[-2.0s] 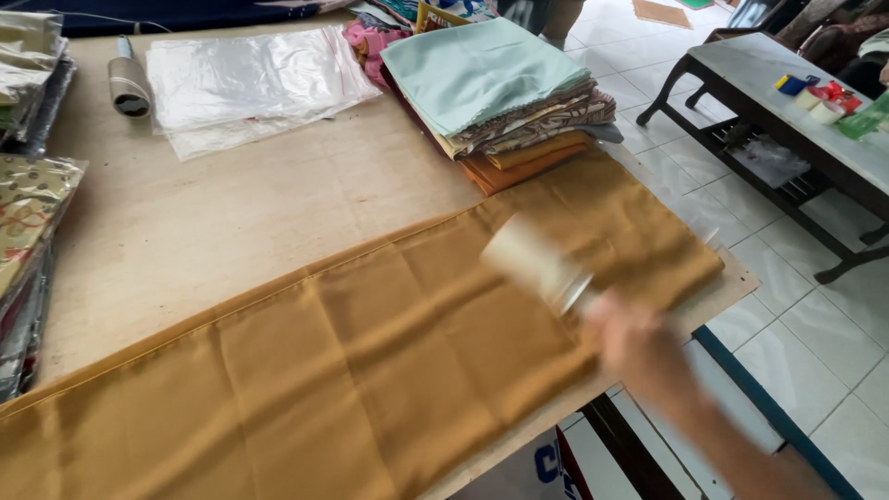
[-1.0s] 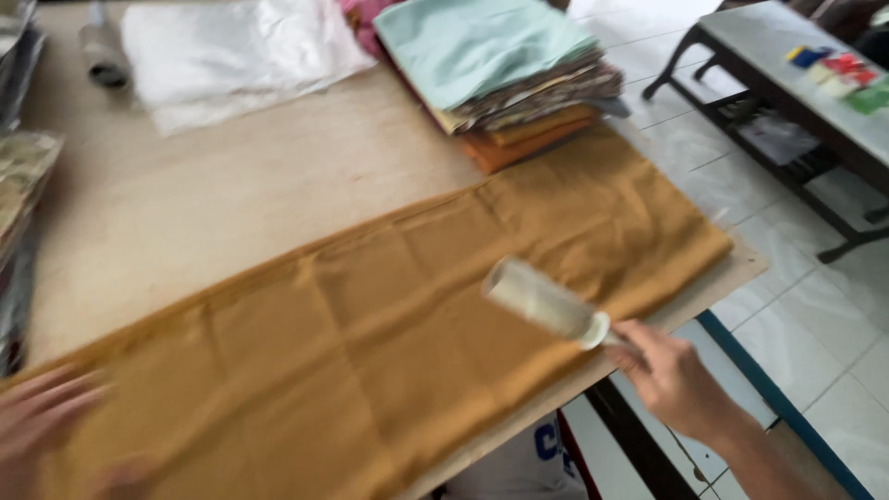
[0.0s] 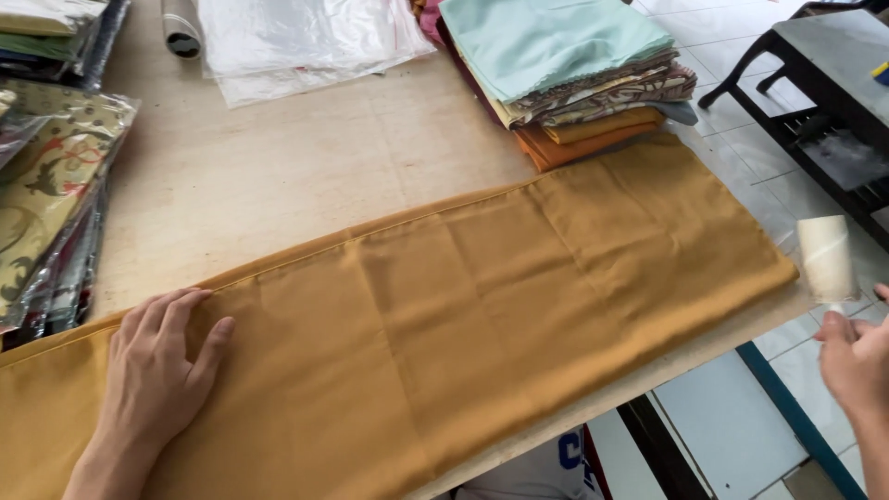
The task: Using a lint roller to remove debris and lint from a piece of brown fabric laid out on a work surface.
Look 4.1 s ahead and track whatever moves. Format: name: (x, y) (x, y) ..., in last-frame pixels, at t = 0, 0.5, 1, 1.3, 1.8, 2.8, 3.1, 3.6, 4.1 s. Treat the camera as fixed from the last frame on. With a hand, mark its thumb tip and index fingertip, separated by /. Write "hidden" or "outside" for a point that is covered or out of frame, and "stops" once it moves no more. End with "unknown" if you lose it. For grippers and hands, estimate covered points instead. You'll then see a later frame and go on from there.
white lint roller: (828, 271) (676, 331) (808, 272) (622, 374) (827, 278) (606, 311) (382, 365) (403, 259) (413, 275)
right hand: (844, 315)/(885, 282) (722, 392)/(714, 334) (833, 316)/(850, 278) (676, 427)/(661, 366) (845, 321)/(868, 283) (651, 369)/(649, 310) (441, 353)/(406, 347) (437, 250)/(412, 230) (447, 261)/(423, 237)

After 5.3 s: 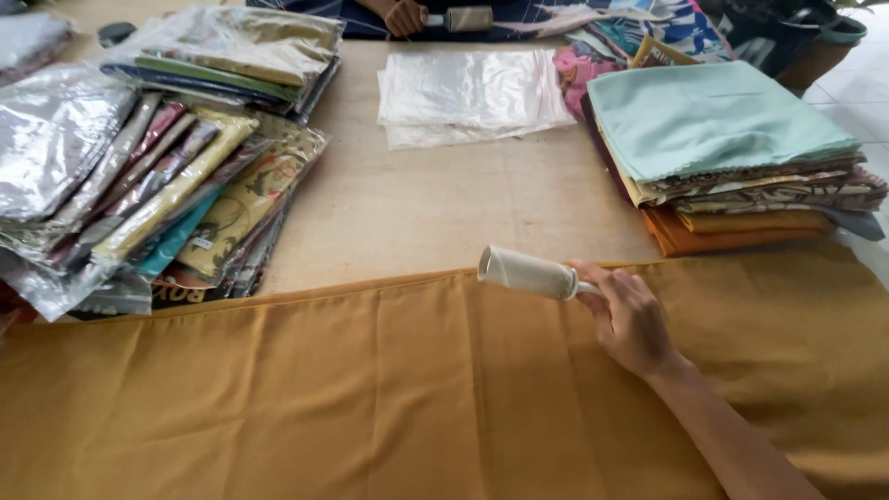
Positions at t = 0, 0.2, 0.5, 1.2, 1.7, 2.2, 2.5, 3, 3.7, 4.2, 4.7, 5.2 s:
white lint roller: (539, 276) (539, 283) (516, 313) (518, 348) (548, 282) (546, 277) (524, 311) (517, 348) (519, 321) (512, 366) (528, 301) (508, 369)
right hand: (580, 292)/(576, 261) (580, 300)/(579, 267) (560, 317)/(561, 282) (572, 339)/(530, 319) (585, 300)/(576, 265) (581, 295)/(579, 256) (563, 315)/(559, 290) (558, 345)/(533, 326) (560, 321)/(553, 295) (559, 360)/(535, 324) (570, 314)/(574, 283) (549, 363)/(535, 330)

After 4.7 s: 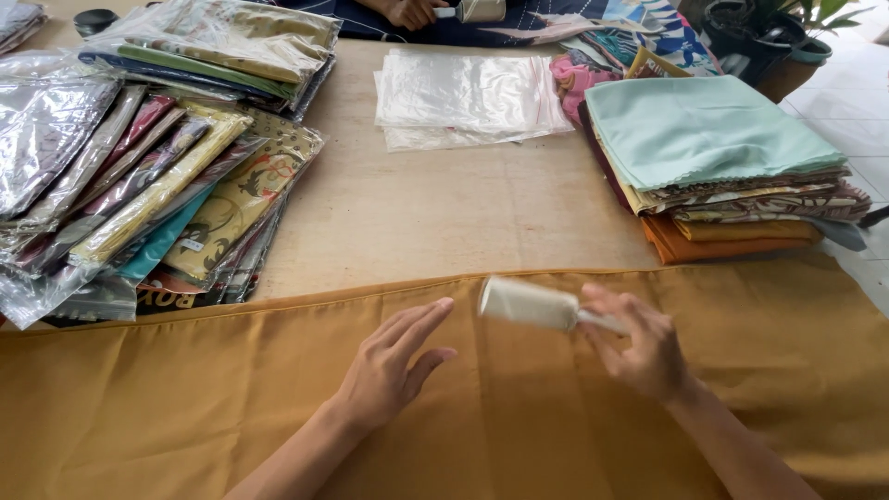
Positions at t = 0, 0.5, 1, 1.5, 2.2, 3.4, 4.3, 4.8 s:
white lint roller: (542, 307) (526, 378) (593, 263) (521, 348) (524, 332) (513, 346) (574, 444) outside
left hand: (453, 354)/(448, 302) (440, 350)/(442, 303) (428, 329)/(425, 285) (458, 361)/(459, 324) (427, 318)/(430, 300) (454, 366)/(461, 300) (436, 339)/(432, 301) (436, 339)/(433, 301)
right hand: (583, 320)/(590, 289) (566, 371)/(555, 338) (625, 296)/(641, 252) (565, 361)/(563, 324) (572, 338)/(572, 317) (550, 357)/(536, 327) (626, 455)/(610, 399) outside/(653, 476)

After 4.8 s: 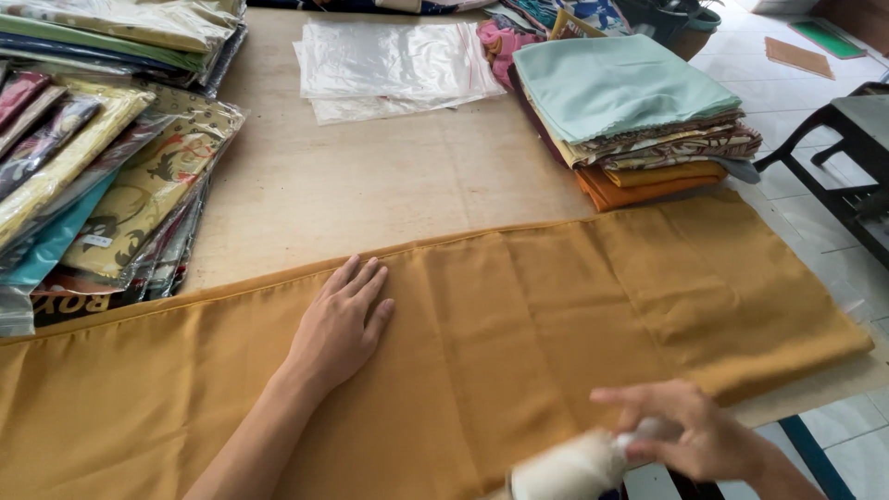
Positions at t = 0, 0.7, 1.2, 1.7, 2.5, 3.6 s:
white lint roller: (581, 465) (532, 388) (458, 291) (481, 233) (472, 225) (451, 259)
left hand: (389, 305)/(382, 269) (387, 299)/(385, 264) (407, 306)/(403, 264) (396, 277)/(393, 245) (390, 284)/(382, 248) (408, 295)/(401, 243)
right hand: (625, 454)/(597, 394) (574, 385)/(558, 343) (494, 293)/(489, 274) (520, 259)/(512, 230) (515, 250)/(508, 221) (499, 272)/(495, 254)

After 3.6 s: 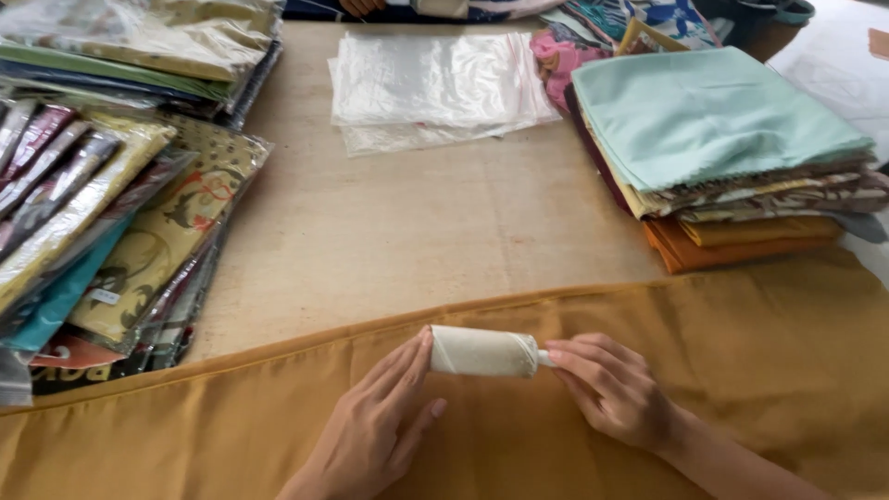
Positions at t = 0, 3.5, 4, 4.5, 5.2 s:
white lint roller: (496, 354) hidden (473, 480) outside outside
right hand: (556, 374)/(554, 358) outside/(513, 424) outside/(535, 446) outside/(523, 410) outside/(515, 402)

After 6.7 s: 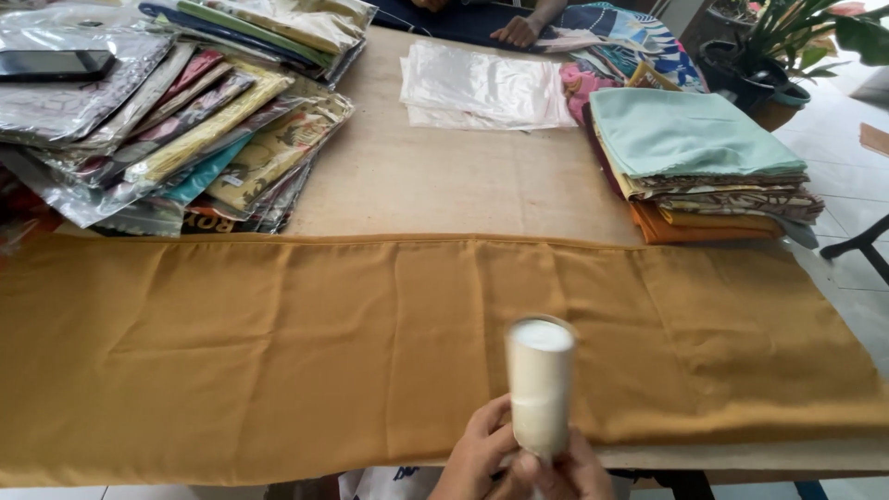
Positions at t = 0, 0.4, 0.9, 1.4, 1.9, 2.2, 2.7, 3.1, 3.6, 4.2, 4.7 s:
white lint roller: (540, 396) (530, 396) (549, 391) (584, 357) (601, 365) (602, 361) (574, 289) (603, 240) (594, 248) (627, 242) (683, 229)
left hand: (538, 477)/(546, 423) (445, 272)/(430, 275) (453, 234)/(436, 244) stops
right hand: (548, 458)/(541, 425) (591, 397)/(574, 377) (583, 375)/(563, 372) (607, 342)/(588, 344) (630, 348)/(610, 350) (630, 338)/(611, 340) (617, 288)/(608, 278) (638, 263)/(634, 246) (634, 263)/(630, 251) (663, 260)/(662, 249) (718, 258)/(721, 244)

